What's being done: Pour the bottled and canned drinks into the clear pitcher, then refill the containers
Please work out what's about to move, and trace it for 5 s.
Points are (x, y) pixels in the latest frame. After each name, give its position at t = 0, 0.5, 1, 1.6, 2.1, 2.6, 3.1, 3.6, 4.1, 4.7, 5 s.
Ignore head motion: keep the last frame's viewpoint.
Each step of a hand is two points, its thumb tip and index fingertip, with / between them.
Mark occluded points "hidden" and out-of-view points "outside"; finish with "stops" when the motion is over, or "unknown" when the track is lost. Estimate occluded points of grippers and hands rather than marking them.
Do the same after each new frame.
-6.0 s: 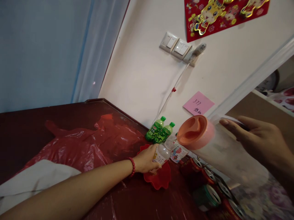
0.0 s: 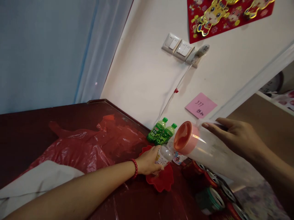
clear pitcher with orange lid: (215, 154) (213, 151) (211, 175) (203, 187) (207, 190) stops
white bottle cap: hidden hidden hidden outside outside outside (200, 159) (176, 143) (173, 141) (175, 142) (176, 142)
left hand: (162, 170)/(164, 154) (161, 168)/(164, 153) (161, 164)/(166, 149) (163, 162)/(162, 145) (163, 162)/(163, 147) (164, 164)/(165, 149) (164, 163)/(166, 146) (162, 163)/(163, 145) (159, 163)/(163, 145) (160, 163)/(162, 144) (162, 163)/(163, 145)
right hand: (204, 124)/(218, 135) (201, 121)/(218, 132) (245, 157)/(240, 174) (249, 204)/(233, 212) outside outside/(142, 217) (197, 163)/(195, 152) (175, 145)/(173, 137) (172, 143)/(170, 136) (178, 144)/(172, 139) (176, 145)/(172, 139)

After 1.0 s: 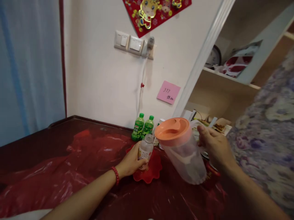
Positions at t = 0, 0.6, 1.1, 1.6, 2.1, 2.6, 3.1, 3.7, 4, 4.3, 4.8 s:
clear pitcher with orange lid: (182, 152) (185, 163) (189, 163) stops
white bottle cap: hidden outside outside outside (166, 143) (151, 136) (149, 135) (151, 135) stops
right hand: (198, 127)/(201, 141) (216, 160)/(209, 172) (226, 180)/(229, 180) outside/(140, 219) (164, 148)/(161, 139) (151, 138)/(148, 131) (148, 138)/(146, 131) (153, 137)/(148, 133) (151, 138)/(148, 133) (147, 139)/(149, 133) (147, 136)/(149, 131)

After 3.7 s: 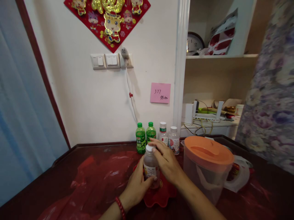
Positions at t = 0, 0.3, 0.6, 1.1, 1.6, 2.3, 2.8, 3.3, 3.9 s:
left hand: (155, 176)/(149, 153) (156, 176)/(150, 154) (157, 177)/(150, 155) (155, 181)/(152, 156) (159, 186)/(153, 161) (159, 185)/(153, 161) (159, 185)/(153, 162) (158, 185)/(153, 161) (156, 184)/(152, 159)
right hand: (153, 149)/(148, 146) (152, 150)/(147, 146) (148, 153)/(148, 145) (147, 150)/(150, 143) (154, 157)/(146, 151) (151, 152)/(150, 148) (150, 152)/(152, 148) (150, 150)/(156, 151) (151, 152)/(153, 151)

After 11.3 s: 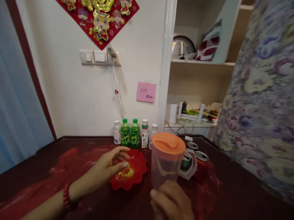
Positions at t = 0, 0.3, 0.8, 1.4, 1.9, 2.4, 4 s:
clear pitcher with orange lid: (166, 161) (166, 161) (163, 164) (168, 165) (169, 169) (165, 169) (164, 166)
left hand: (129, 163)/(130, 153) (148, 171)/(149, 150) (154, 171)/(151, 148) (159, 178)/(153, 147) (167, 202)/(160, 149) (167, 203)/(161, 151) (169, 203)/(155, 144)
right hand: (165, 191)/(160, 189) (194, 157)/(198, 150) (188, 156)/(183, 162) (197, 160)/(193, 163) (197, 160)/(193, 162) (192, 159)/(188, 162) (159, 153)/(163, 156)

